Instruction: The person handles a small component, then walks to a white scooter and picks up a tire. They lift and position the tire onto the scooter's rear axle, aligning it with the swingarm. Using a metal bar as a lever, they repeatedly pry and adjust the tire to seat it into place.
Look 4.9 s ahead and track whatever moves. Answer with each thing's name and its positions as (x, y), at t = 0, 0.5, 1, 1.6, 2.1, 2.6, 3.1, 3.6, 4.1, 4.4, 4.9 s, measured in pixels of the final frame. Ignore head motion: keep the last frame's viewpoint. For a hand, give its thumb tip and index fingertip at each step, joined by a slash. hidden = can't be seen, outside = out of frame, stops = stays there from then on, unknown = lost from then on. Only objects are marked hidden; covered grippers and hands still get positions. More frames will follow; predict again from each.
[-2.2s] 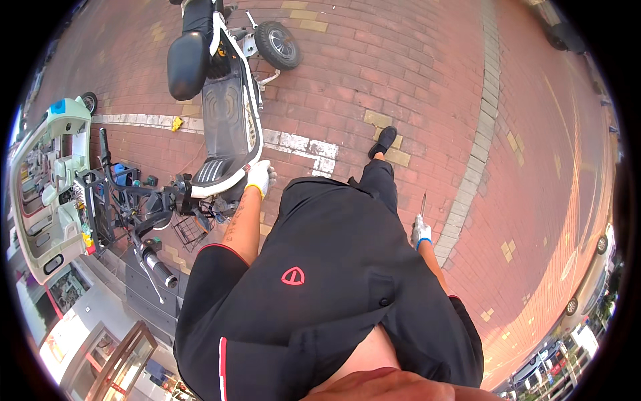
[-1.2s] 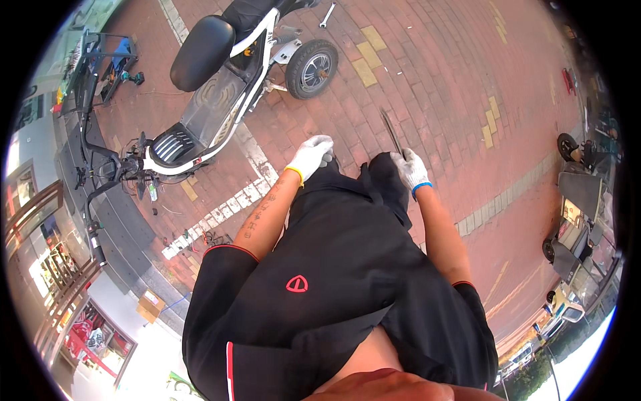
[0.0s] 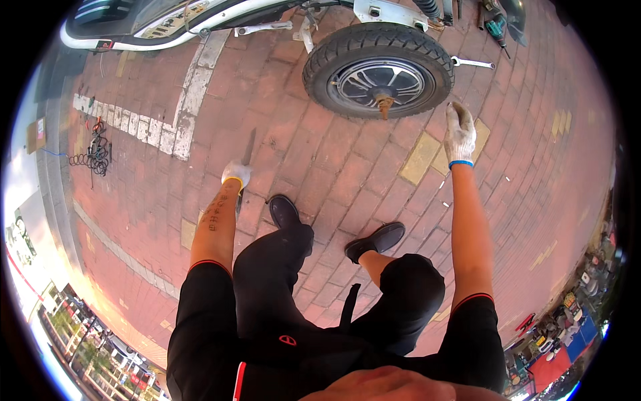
scooter wheel with black tire and hub motor: (379, 74) (373, 71) (387, 81) (389, 95) (390, 94) (389, 96) (394, 93) (390, 136) (379, 136) (352, 116) (338, 95)
pair of flat metal tire levers: (243, 172) (285, 218) (285, 218) (285, 218) (285, 218) (285, 218) (285, 218) (285, 218) (285, 218) (285, 218) hidden
left hand: (250, 168)/(244, 167) (250, 102)/(242, 99) (345, 78)/(329, 35) (360, 90)/(347, 49) (368, 84)/(352, 48) (363, 91)/(350, 47) (355, 87)/(331, 46) (337, 143)/(335, 106) (336, 143)/(330, 104) (311, 108)/(288, 76) (295, 75)/(276, 60)
right hand: (453, 110)/(454, 105) (451, 53)/(452, 45) (458, 77)/(459, 64) (418, 96)/(441, 64) (420, 89)/(443, 60) (423, 98)/(438, 60) (442, 97)/(456, 65) (428, 158)/(450, 126) (423, 152)/(445, 117) (405, 96)/(416, 69) (377, 62)/(393, 48)

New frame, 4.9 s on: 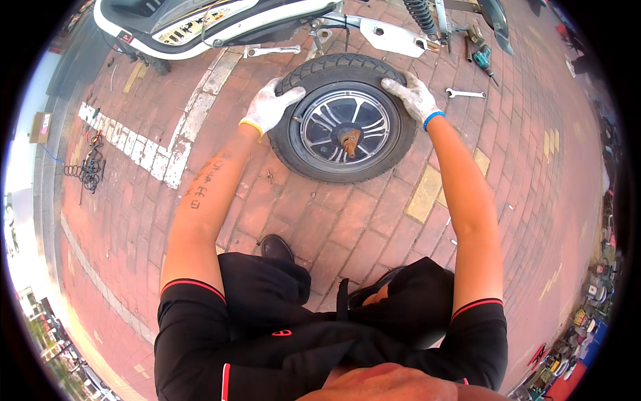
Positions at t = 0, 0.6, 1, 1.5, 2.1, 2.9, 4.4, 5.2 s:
scooter wheel with black tire and hub motor: (344, 120) (348, 117) (349, 116) (350, 110) (365, 108) (362, 104) (330, 155) (349, 137)
left hand: (303, 92)/(284, 82) (308, 81)/(290, 73) (307, 83)/(288, 77) (330, 60)/(309, 53) (333, 82)/(311, 74) (322, 72)/(304, 67) (267, 132)/(281, 141) (284, 127)/(278, 110)
right hand: (384, 82)/(396, 75) (399, 86)/(409, 80) (404, 85)/(413, 82) (416, 102)/(419, 103) (404, 145)/(404, 159) (412, 117)/(424, 117) (405, 150)/(389, 155) (418, 130)/(417, 114)

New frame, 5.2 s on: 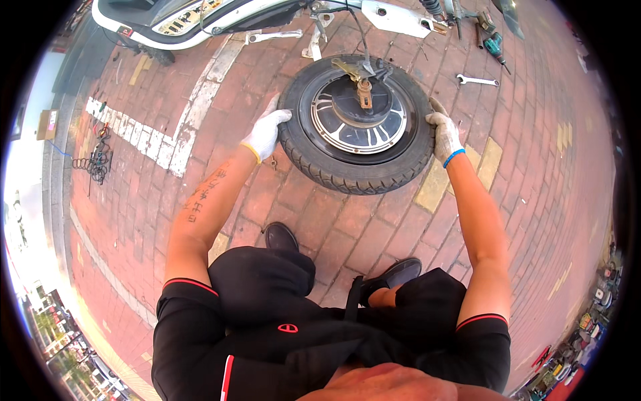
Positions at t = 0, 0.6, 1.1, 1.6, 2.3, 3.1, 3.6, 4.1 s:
scooter wheel with black tire and hub motor: (357, 122) (355, 124) (362, 104) (357, 103) (355, 104) (353, 101) stops
left hand: (288, 112)/(283, 95) (300, 95)/(302, 101) (305, 87)/(293, 88) (301, 99)/(287, 97) (303, 112)/(280, 115) (324, 126)/(289, 129) (337, 144)/(307, 139) (323, 127)/(300, 135)
right hand: (430, 117)/(428, 100) (420, 108)/(420, 115) (425, 98)/(429, 101) (421, 105)/(427, 104) (413, 92)/(420, 88) (438, 178)/(442, 170) (453, 174)/(460, 166) (405, 113)/(411, 111)

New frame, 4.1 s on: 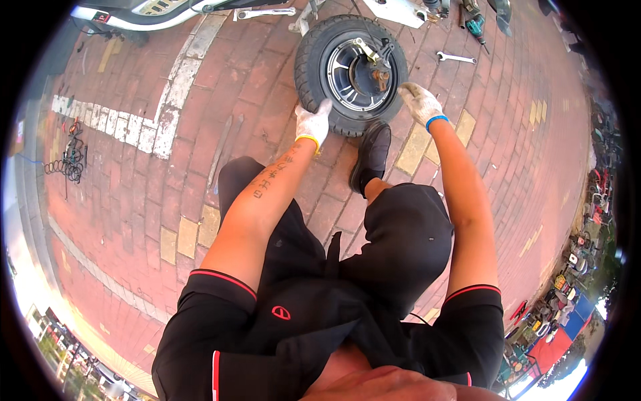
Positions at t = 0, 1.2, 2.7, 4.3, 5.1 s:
left hand: (329, 100)/(300, 106) (303, 74)/(283, 78) (308, 73)/(285, 75) (293, 56)/(288, 61) (305, 65)/(294, 66)
right hand: (402, 92)/(404, 88) (407, 59)/(401, 46) (407, 68)/(408, 62) (414, 56)/(419, 56) (405, 59)/(412, 62)

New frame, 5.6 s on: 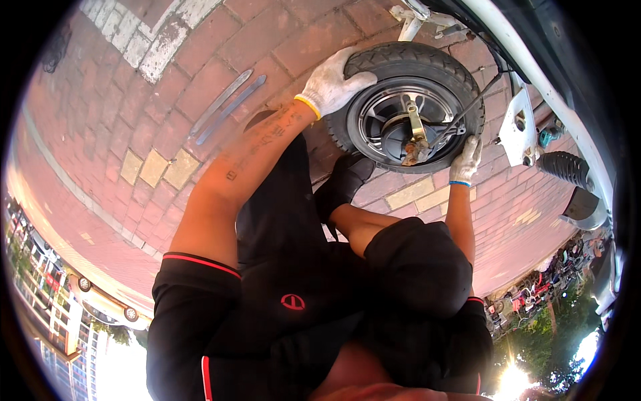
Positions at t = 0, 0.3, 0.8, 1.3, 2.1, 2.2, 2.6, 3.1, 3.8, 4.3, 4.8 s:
left hand: (369, 83)/(349, 54) (337, 117)/(321, 72) (340, 101)/(320, 68) (350, 83)/(330, 55) (377, 70)/(364, 40) (380, 69)/(367, 39) (379, 69)/(368, 38) (383, 77)/(369, 45) (376, 94)/(362, 49) (383, 92)/(369, 50) (381, 92)/(361, 49)
right hand: (469, 136)/(471, 130) (455, 152)/(457, 140) (449, 145)/(456, 142) (458, 142)/(462, 138) (464, 117)/(474, 115) (461, 115)/(474, 112) (459, 118)/(470, 114) (461, 126)/(466, 113) (450, 134)/(462, 120) (451, 134)/(459, 121) (451, 132)/(468, 126)

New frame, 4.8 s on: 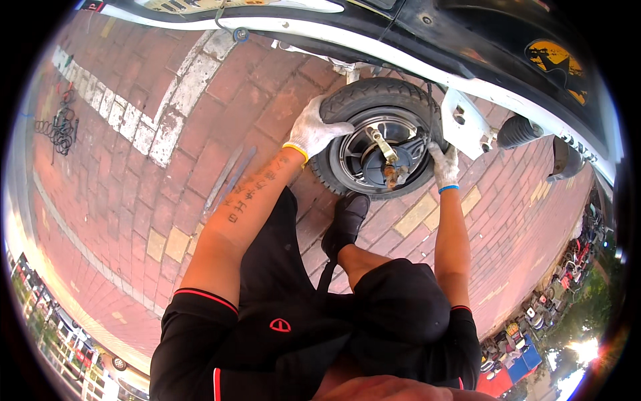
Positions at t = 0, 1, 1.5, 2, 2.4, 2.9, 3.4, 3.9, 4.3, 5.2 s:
scooter wheel with black tire and hub motor: (377, 138) (381, 139) (373, 136) (370, 158) (366, 226) (376, 217) (398, 198) (402, 194) (383, 197) (381, 163)
left hand: (351, 129)/(326, 98) (336, 143)/(302, 122) (324, 144)/(307, 126) (324, 155)/(311, 144) (317, 205)/(309, 197) (287, 187)/(288, 164) (351, 205)/(343, 149) (360, 195)/(354, 153) (356, 196)/(339, 155) (363, 146)/(359, 113)
right hand: (429, 142)/(445, 132) (408, 255)/(413, 249) (426, 161)/(433, 148) (428, 172)/(422, 161) (435, 220)/(419, 211) (456, 230)/(444, 214) (425, 222)/(453, 199) (436, 214)/(457, 187) (424, 208)/(439, 173) (436, 159)/(436, 127)

